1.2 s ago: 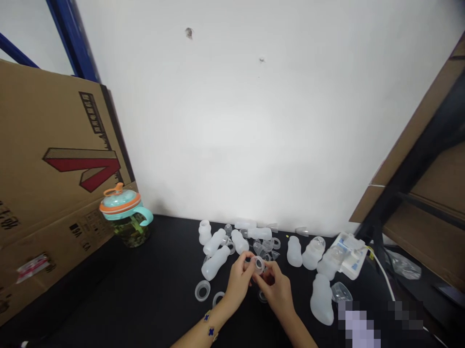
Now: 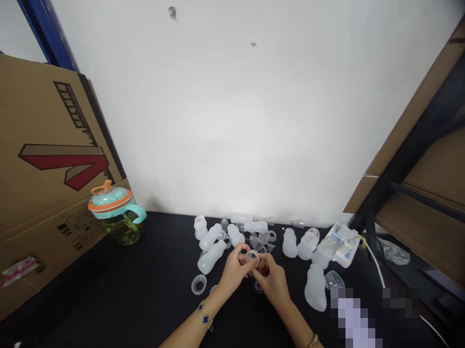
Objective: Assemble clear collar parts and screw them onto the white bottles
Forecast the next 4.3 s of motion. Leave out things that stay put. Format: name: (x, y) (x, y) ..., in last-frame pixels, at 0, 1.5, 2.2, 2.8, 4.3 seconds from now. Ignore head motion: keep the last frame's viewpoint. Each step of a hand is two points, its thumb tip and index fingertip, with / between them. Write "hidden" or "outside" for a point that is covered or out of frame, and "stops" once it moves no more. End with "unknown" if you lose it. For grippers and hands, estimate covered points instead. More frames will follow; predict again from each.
clear collar ring with nipple: (253, 258) (254, 257) (254, 258) (253, 260) (258, 250)
left hand: (258, 258)/(250, 254) (252, 260)/(251, 255) (253, 252)/(249, 257) (256, 256)/(250, 255) (253, 253)/(255, 244)
right hand: (251, 266)/(254, 259) (250, 266)/(254, 257) (249, 267)/(254, 260) (251, 267)/(253, 259) (264, 250)/(264, 238)

